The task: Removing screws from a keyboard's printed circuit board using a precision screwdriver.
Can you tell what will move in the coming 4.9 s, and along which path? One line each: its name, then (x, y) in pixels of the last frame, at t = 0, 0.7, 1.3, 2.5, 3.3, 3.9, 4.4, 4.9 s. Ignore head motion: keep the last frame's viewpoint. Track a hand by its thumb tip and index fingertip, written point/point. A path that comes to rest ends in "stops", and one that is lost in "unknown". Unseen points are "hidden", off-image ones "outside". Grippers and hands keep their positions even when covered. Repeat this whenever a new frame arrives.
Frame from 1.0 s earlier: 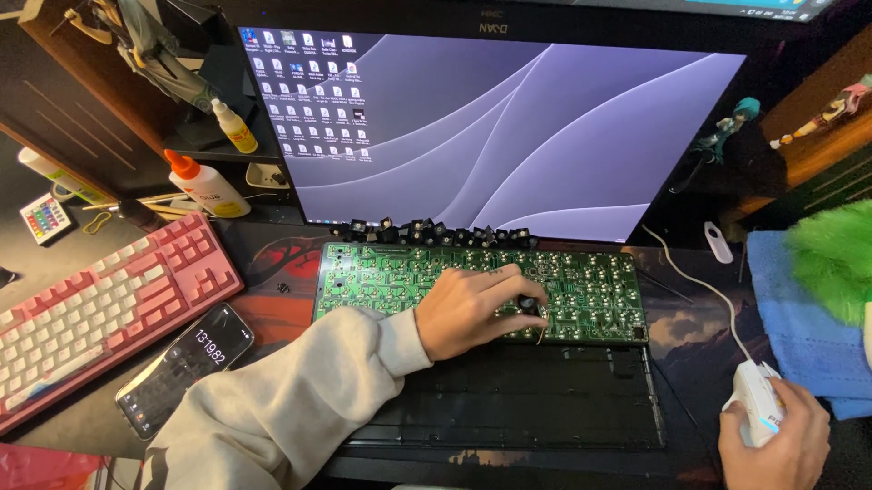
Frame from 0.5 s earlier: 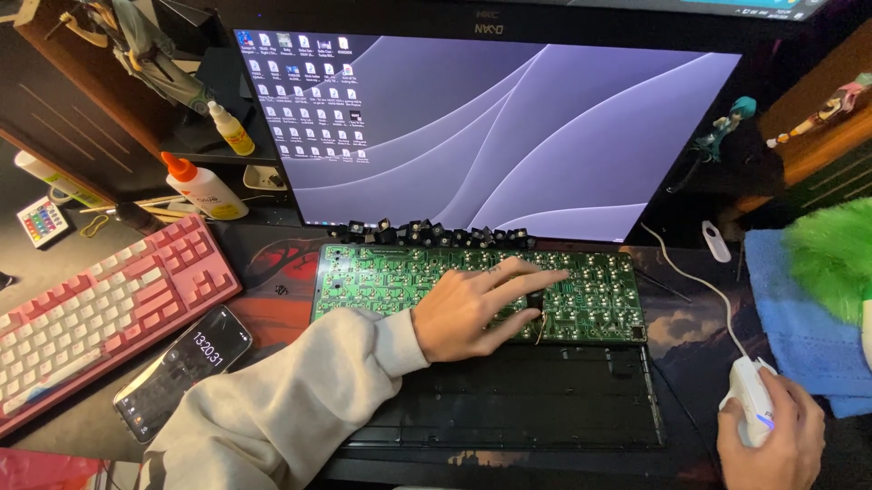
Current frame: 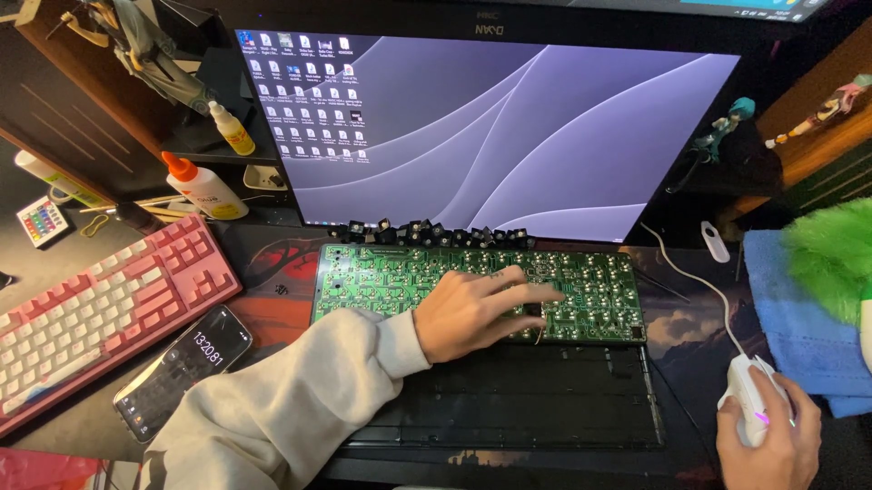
left hand: (544, 326)/(556, 293) (537, 319)/(568, 285) (541, 323)/(574, 291) (544, 329)/(569, 299) (549, 339)/(571, 300) (548, 343)/(569, 307) (547, 346)/(575, 327) (549, 344)/(574, 320)

